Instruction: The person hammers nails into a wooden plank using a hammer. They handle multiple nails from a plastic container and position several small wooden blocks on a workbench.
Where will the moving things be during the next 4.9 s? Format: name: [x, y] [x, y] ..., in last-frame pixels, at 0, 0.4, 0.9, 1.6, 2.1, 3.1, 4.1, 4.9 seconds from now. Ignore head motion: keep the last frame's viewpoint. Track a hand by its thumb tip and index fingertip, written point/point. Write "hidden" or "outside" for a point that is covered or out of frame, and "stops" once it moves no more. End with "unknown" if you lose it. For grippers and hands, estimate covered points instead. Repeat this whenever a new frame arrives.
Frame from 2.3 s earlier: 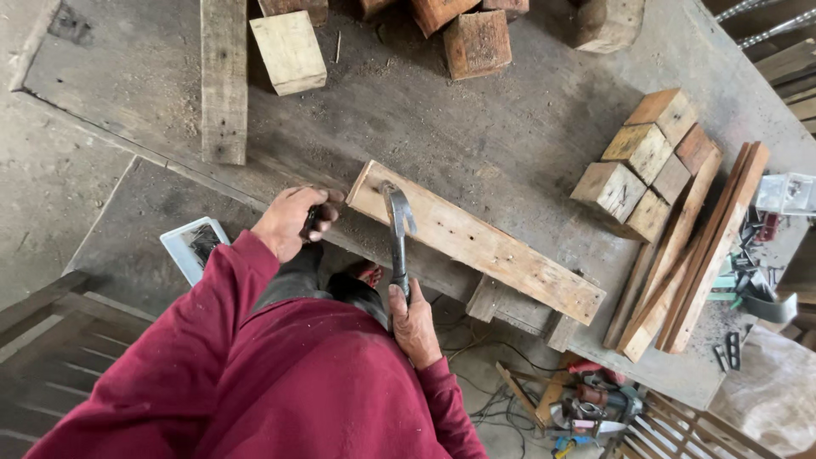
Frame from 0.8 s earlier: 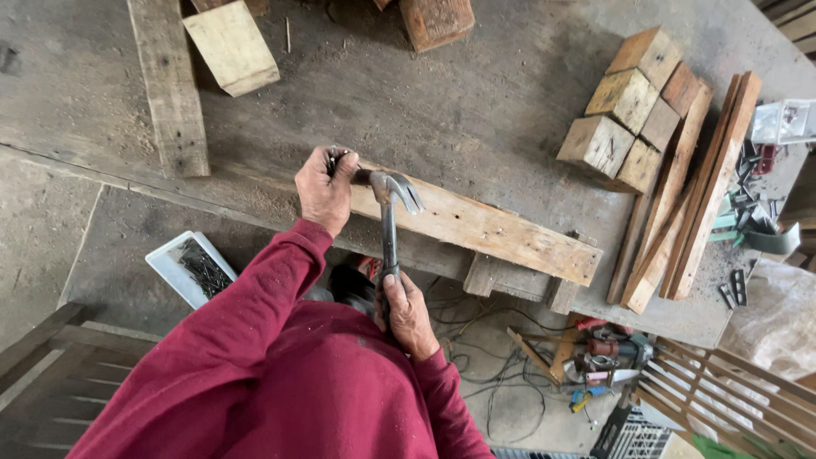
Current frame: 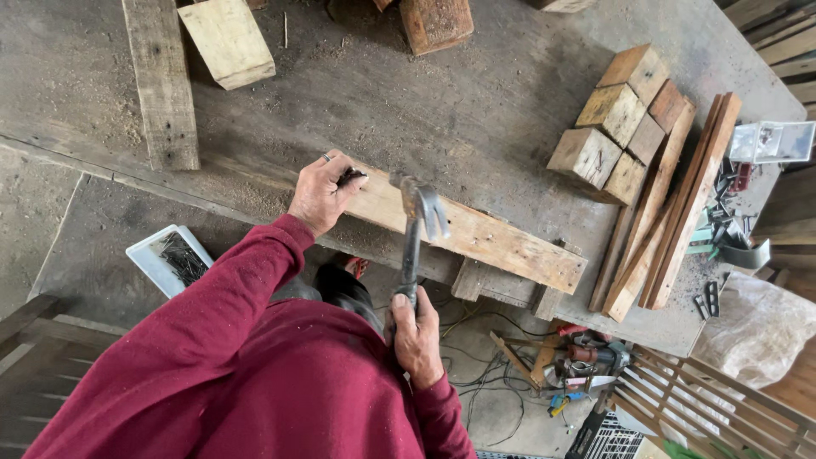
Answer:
claw hammer with black grip: [412, 249] [390, 240] [419, 250] [406, 250] [406, 253] [421, 310] [420, 288] [461, 250]
bunch of dark nails: [348, 177] [350, 174] [352, 181] [324, 176] [332, 136] [344, 152] [324, 142] [328, 140]
left hand: [363, 179]/[355, 175] [363, 182]/[360, 173] [365, 181]/[361, 177] [333, 170]/[329, 173] [336, 135]/[329, 145] [360, 140]/[335, 163] [338, 131]/[328, 160] [337, 137]/[328, 164]
right hand: [399, 296]/[395, 304] [390, 292]/[388, 302] [406, 291]/[398, 299] [402, 292]/[398, 300] [404, 293]/[401, 302] [410, 349]/[412, 354] [408, 334]/[413, 338] [450, 288]/[442, 293]

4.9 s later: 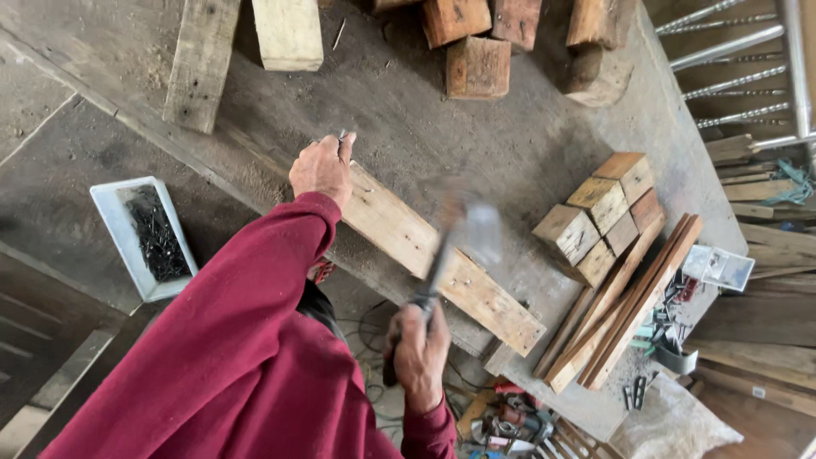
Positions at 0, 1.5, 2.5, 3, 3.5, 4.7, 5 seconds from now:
claw hammer with black grip: [433, 274] [374, 266] [369, 270] [370, 266] [442, 331] [365, 263] [363, 262]
bunch of dark nails: [342, 138] [317, 148] [334, 187] [331, 181] [331, 140] [312, 140] [314, 137]
left hand: [351, 137]/[334, 160] [324, 139]/[316, 144] [346, 188]/[349, 180] [343, 182]/[348, 172] [338, 131]/[331, 138] [324, 134]/[322, 139] [320, 137]/[318, 131]
right hand: [412, 306]/[403, 310] [364, 306]/[362, 315] [349, 300]/[347, 310] [347, 317]/[342, 330] [399, 346]/[387, 342] [354, 301]/[360, 311] [346, 296]/[347, 303]

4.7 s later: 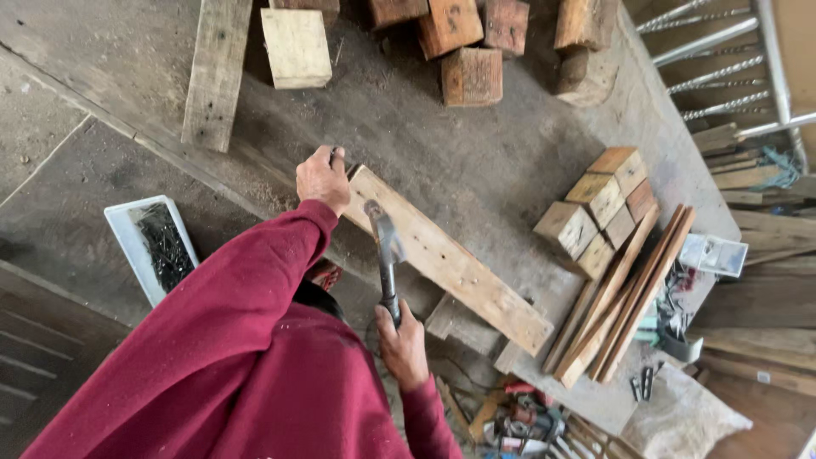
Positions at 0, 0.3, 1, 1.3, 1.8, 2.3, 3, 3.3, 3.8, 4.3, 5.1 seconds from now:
claw hammer with black grip: [386, 270] [386, 268] [438, 281] [471, 256] stops
pale plank with blocks attached: [442, 260] [442, 260] [442, 260] [450, 259] [556, 212] [643, 288] [637, 227] [658, 220] [659, 208] [657, 215] [678, 197]
left hand: [345, 150]/[341, 154] [341, 152]/[339, 147] [418, 254]/[412, 268] [441, 254]/[426, 268] [587, 286]/[587, 274] [746, 285]/[718, 271] [715, 200]/[713, 186] [706, 202]/[711, 188] [730, 238]/[710, 200] [707, 242]/[718, 202] [664, 217]/[661, 241]
right hand: [379, 307]/[385, 316] [372, 302]/[371, 308] [422, 290]/[442, 278] [499, 325]/[533, 299] [578, 363]/[627, 325] [592, 358]/[597, 351] [639, 290]/[654, 279] [671, 274]/[680, 264] [672, 280]/[694, 266] [653, 288]/[669, 283] [703, 274]/[719, 266]

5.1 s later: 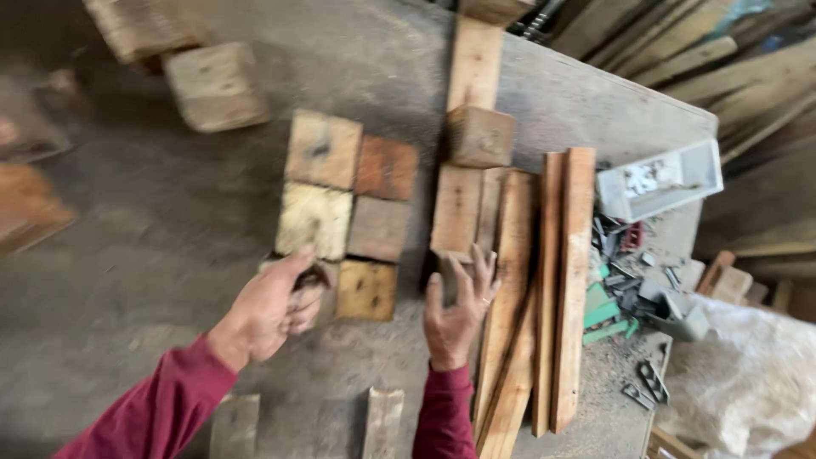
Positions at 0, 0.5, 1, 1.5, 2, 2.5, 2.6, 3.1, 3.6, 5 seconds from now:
tan wooden block with dark centre mark: [323, 150] [323, 150] [348, 157] [139, 329] [83, 354] [74, 396] [63, 399] [7, 440] [7, 440] [53, 456]
pale yellow wooden block: [314, 221] [314, 221] [339, 224] [240, 324] [204, 326] [189, 336] [177, 365] outside [362, 454] [362, 454]
greyish cream wooden block: [300, 274] [300, 274] [325, 287] [310, 343] [267, 355] [278, 361] [278, 361] [278, 361] [278, 361] [139, 453]
left hand: [307, 255]/[325, 288] [293, 180]/[286, 153] [348, 160]/[312, 139] [118, 359]/[84, 377] [74, 409]/[16, 336] [47, 445]/[39, 359] outside/[27, 370] outside outside outside/[1, 421]
right hand: [437, 278]/[448, 256] [285, 374]/[305, 343] [320, 328]/[311, 318] [337, 372]/[334, 360] [265, 366]/[312, 328] [179, 400]/[180, 318] [167, 438]/[173, 359] outside outside outside/[91, 438]

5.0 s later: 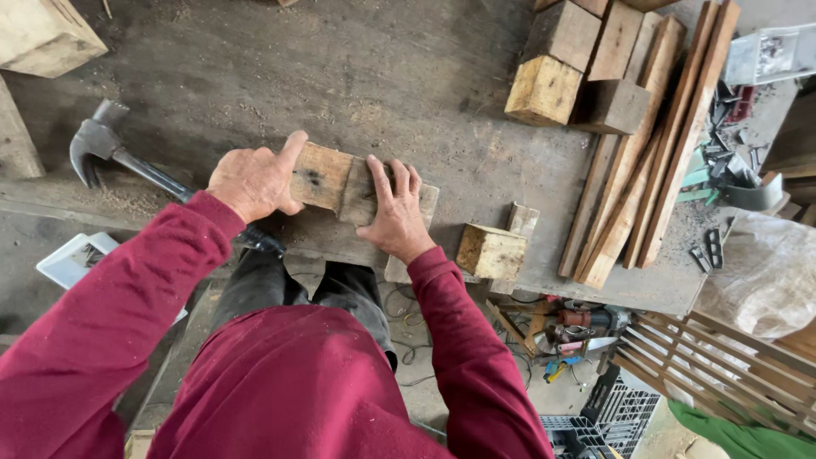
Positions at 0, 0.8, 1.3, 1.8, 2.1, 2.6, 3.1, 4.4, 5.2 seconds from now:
claw hammer with black grip: [163, 181] [163, 181] [161, 192] [190, 128] hidden hidden hidden [153, 190] [153, 190]
tan wooden block with dark centre mark: [319, 176] [275, 184] stops
greyish cream wooden block: [376, 194] [380, 261] stops
reddish wooden plank: [689, 134] [689, 134] [689, 134] [689, 134] [689, 134] [689, 134] [720, 150] [357, 231] [387, 231]
bunch of dark nails: hidden hidden hidden hidden [415, 196] [605, 236] [595, 222] hidden hidden
left hand: [297, 208]/[295, 131] [150, 205]/[122, 207] [172, 166]/[156, 174] [172, 132]/[185, 158] [420, 175]/[427, 191] [623, 204]/[624, 220] [614, 204]/[605, 217] [331, 259]/[322, 258] [505, 301]/[520, 241]
right hand: [360, 228]/[372, 158] [316, 321]/[332, 264] [188, 296]/[204, 260] [245, 276]/[244, 250] [448, 254]/[447, 234] [665, 239]/[672, 233] [708, 193]/[730, 192] [424, 281]/[431, 237] [500, 284]/[542, 242]

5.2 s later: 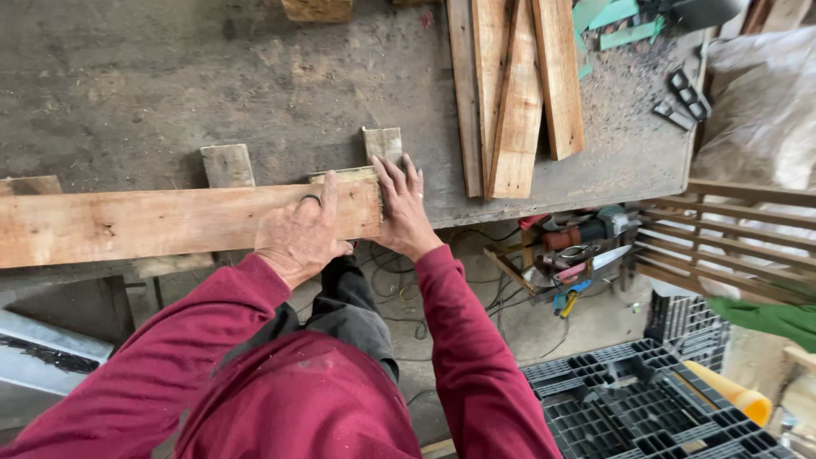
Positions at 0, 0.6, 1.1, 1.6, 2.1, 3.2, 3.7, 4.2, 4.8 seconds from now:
claw hammer with black grip: outside outside outside outside outside outside [211, 276] [418, 256] [417, 180]
reddish wooden plank: [179, 221] [196, 218] [199, 220] [160, 229] [160, 198] [160, 198] [160, 198] [160, 236] [162, 241]
left hand: [347, 252]/[326, 172] [350, 235]/[330, 166] [356, 235]/[334, 167] [350, 235]/[331, 170] [115, 321]/[124, 312] outside [12, 267]/[28, 263] [310, 250]/[282, 199] [332, 251]/[311, 183]
right hand: [354, 232]/[375, 163] [352, 234]/[369, 163] [351, 232]/[371, 162] [348, 233]/[365, 165] [344, 250]/[366, 207] outside [150, 339]/[166, 331] [386, 286]/[391, 289] [378, 254]/[402, 197]

